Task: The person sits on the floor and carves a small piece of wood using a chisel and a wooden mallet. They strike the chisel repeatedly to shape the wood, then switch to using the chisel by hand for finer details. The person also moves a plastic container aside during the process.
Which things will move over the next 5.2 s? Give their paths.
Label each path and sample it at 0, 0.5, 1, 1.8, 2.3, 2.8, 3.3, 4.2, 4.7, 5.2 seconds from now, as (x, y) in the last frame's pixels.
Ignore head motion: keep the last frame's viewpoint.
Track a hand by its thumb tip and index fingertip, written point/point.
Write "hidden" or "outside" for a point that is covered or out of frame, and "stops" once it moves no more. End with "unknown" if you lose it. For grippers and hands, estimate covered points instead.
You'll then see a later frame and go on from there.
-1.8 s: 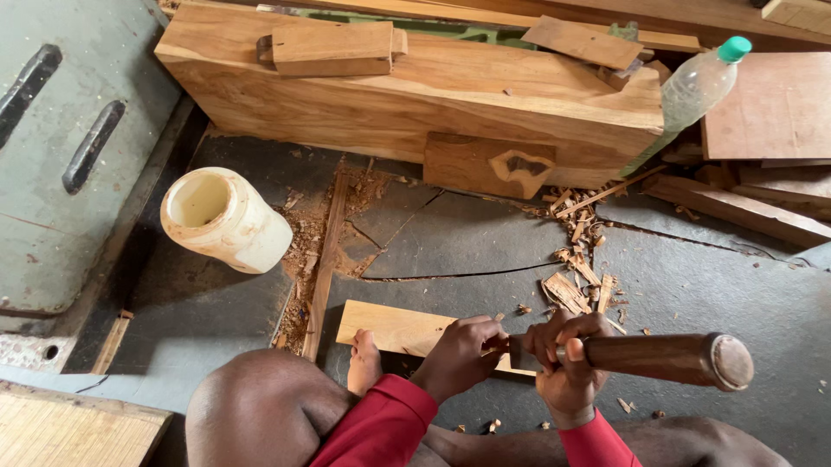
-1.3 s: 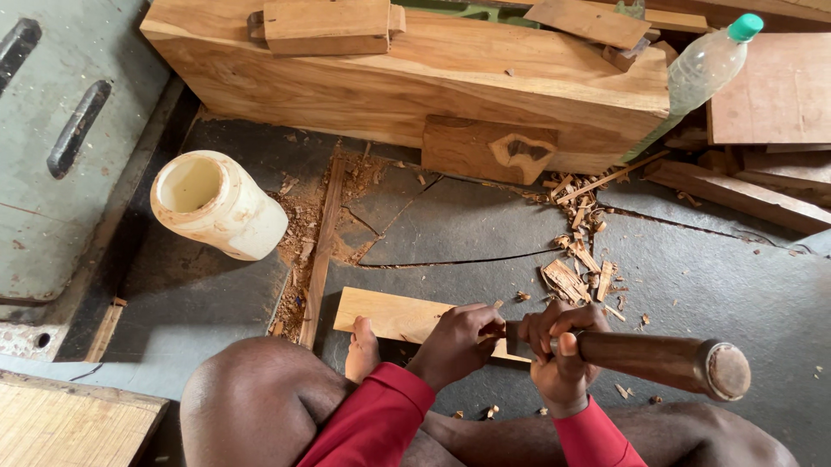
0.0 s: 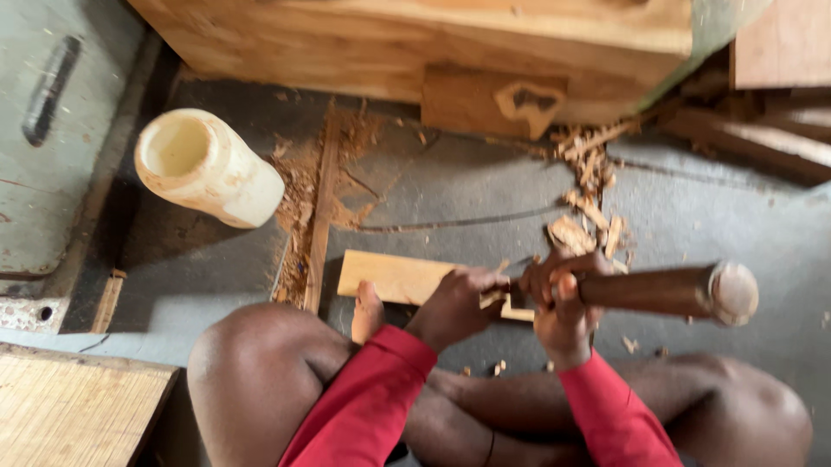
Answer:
wide chisel with wooden handle: (623, 292) (621, 285) (625, 272) (640, 285) (673, 296) (655, 295) (659, 297) (657, 308) (650, 297) (643, 286)
small thin wooden stick: (496, 292) (500, 286) (505, 281) (467, 360) (492, 359) (504, 294) stops
left hand: (501, 301)/(510, 285) (502, 292)/(510, 281) (502, 290)/(505, 280) (482, 273)/(476, 270) (492, 353)/(495, 354) (511, 298)/(509, 289) (510, 299)/(514, 286) stops
right hand: (571, 285)/(559, 280) (566, 279)/(558, 276) (566, 272)/(560, 266) (579, 269)/(577, 270) (620, 284)/(608, 281) (596, 288)/(581, 285) (602, 287)/(586, 282) (592, 293)/(581, 288) (586, 287)/(574, 281) (577, 272)/(569, 273)

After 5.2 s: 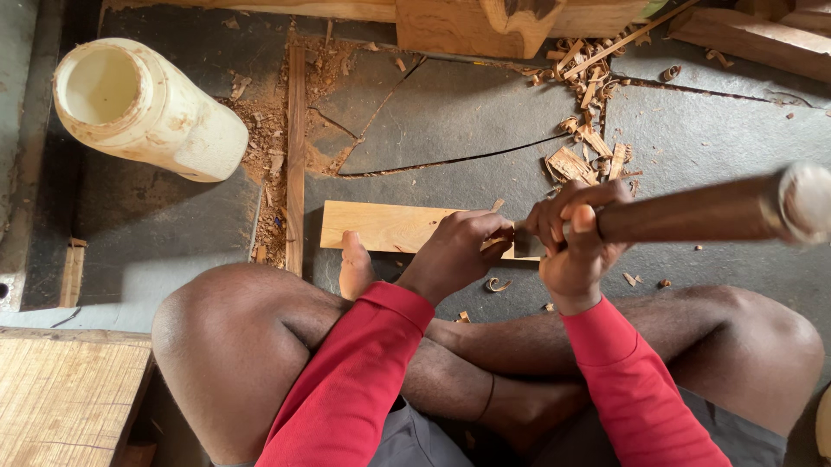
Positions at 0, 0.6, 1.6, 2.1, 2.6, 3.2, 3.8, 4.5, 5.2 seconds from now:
wide chisel with wooden handle: (656, 219) (647, 223) (654, 230) (675, 239) (677, 247) (653, 231) (661, 236) (603, 222) (590, 216)
right hand: (582, 209)/(572, 212) (575, 215)/(566, 211) (575, 225)/(565, 218) (598, 235)/(589, 220) (605, 235)/(590, 226) (580, 222)/(574, 216) (570, 238)/(576, 220) (550, 219)/(553, 218) (542, 213)/(541, 207)

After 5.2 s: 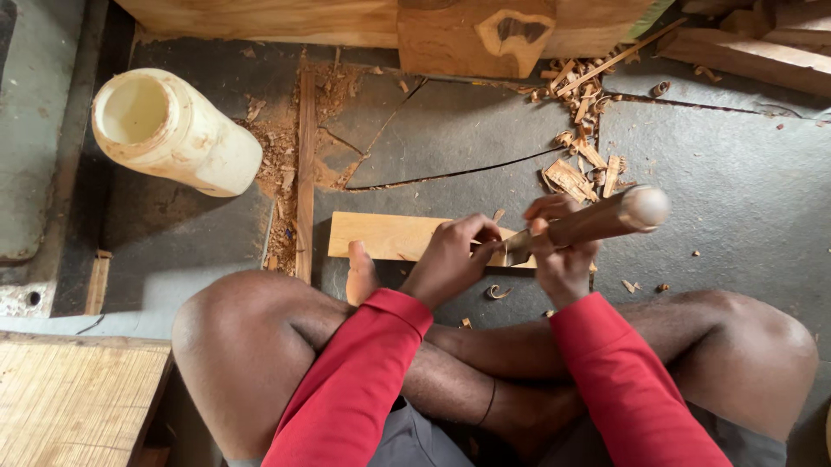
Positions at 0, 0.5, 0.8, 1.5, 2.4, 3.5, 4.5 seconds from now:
wide chisel with wooden handle: (582, 227) (737, 230) (768, 225) (777, 152) (737, 187) (644, 172) (526, 206)
pale wooden board with tapered end: (428, 239) (445, 240) (450, 232) (453, 67) (464, 73) (464, 97) (455, 57)
small thin wooden stick: (491, 245) (482, 253) (495, 238) (488, 87) stops
left hand: (497, 245)/(492, 237) (471, 264)/(471, 227) (487, 253)/(481, 197) (478, 99)/(482, 60) (469, 116)/(468, 79) (505, 296)/(492, 279) (433, 99)/(442, 51)
right hand: (535, 224)/(534, 218) (710, 199)/(701, 202) (784, 205)/(763, 196) (751, 137)/(776, 121) (675, 165)/(705, 142) (623, 193)/(637, 187) (505, 209)/(530, 196)

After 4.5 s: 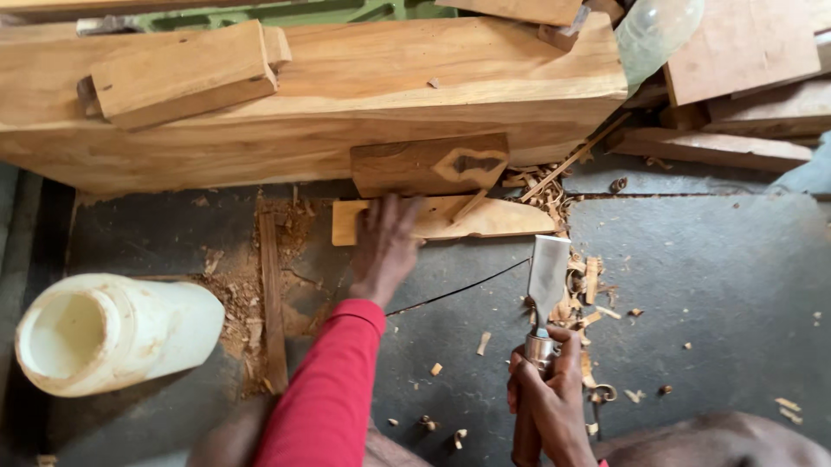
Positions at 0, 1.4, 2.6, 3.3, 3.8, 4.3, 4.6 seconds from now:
wide chisel with wooden handle: (539, 350) (519, 336) (501, 334) (500, 329) (474, 325) stops
small thin wooden stick: (469, 206) (452, 213) (440, 213) (443, 211) stops
left hand: (416, 235)/(419, 192) (441, 239)/(448, 219) (435, 239)/(437, 222) (440, 235)/(443, 214) (435, 235)/(447, 214) (433, 247)/(447, 213) (431, 244)/(448, 216)
right hand: (518, 358)/(540, 335) (508, 351)/(519, 325) (491, 354)/(509, 311) (490, 355)/(514, 308) (468, 349)/(488, 294) (462, 347)/(484, 297) (460, 349)/(482, 298)

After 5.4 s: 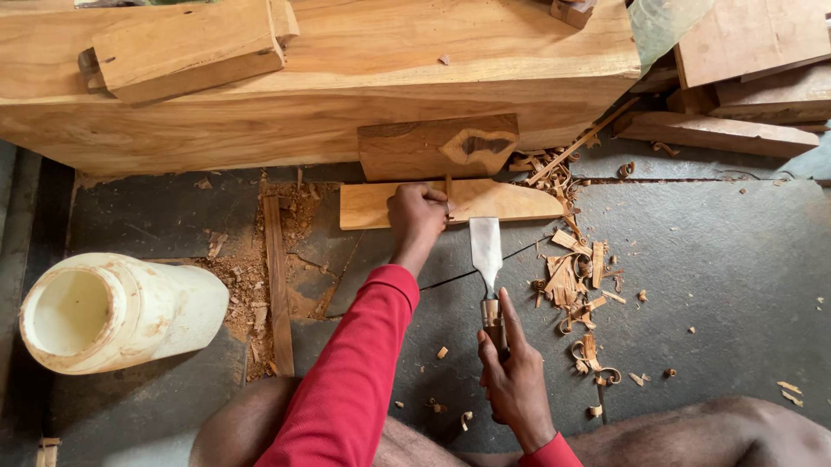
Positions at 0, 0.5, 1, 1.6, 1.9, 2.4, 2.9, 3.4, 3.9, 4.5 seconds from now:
wide chisel with wooden handle: (492, 317) (479, 312) (477, 310) (478, 305) (483, 312) (494, 312) (501, 309) (508, 308) stops
small thin wooden stick: (449, 197) (448, 195) (448, 194) (445, 193) (448, 196) (452, 198) (463, 186) (454, 196) (459, 192) (471, 189)
left hand: (450, 202)/(446, 202) (450, 207)/(437, 207) (451, 208)/(434, 202) (449, 209)/(431, 203) (448, 209)/(434, 203) (448, 206)/(434, 199) (465, 197)/(459, 190) (458, 198)/(451, 190) (464, 204)/(457, 189) (461, 193)/(459, 174)
right hand: (481, 338)/(506, 286) (470, 329)/(492, 279) (469, 327)/(489, 284) (475, 321)/(491, 278) (479, 328)/(495, 285) (489, 326)/(508, 285) (493, 325)/(514, 283) (499, 324)/(521, 283) stops

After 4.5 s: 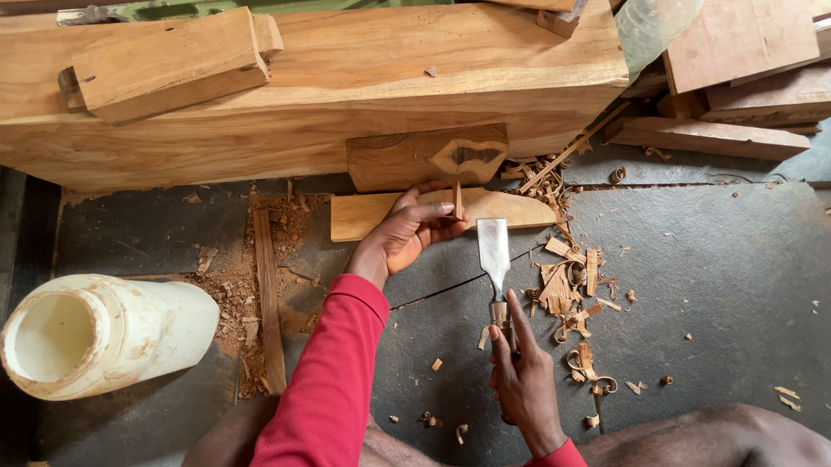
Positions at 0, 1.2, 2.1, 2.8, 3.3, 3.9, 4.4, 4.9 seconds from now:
wide chisel with wooden handle: (500, 317) (502, 317) (502, 317) (502, 317) (482, 318) (491, 314) (481, 316) (475, 320)
small thin wooden stick: (458, 201) (474, 206) (465, 200) (456, 207) (440, 210) (442, 203) stops
left hand: (448, 205)/(447, 186) (478, 216)/(478, 204) (462, 207)/(469, 190) (454, 200)/(454, 191) (433, 199)/(426, 195) (443, 233)/(444, 213) (437, 236)/(443, 207) (426, 235)/(441, 208)
right hand: (491, 334)/(512, 293) (494, 332)/(515, 293) (495, 333)/(516, 293) (494, 334)/(516, 293) (472, 336)/(494, 292) (482, 343)/(507, 297) (471, 344)/(495, 289) (465, 339)/(491, 291)

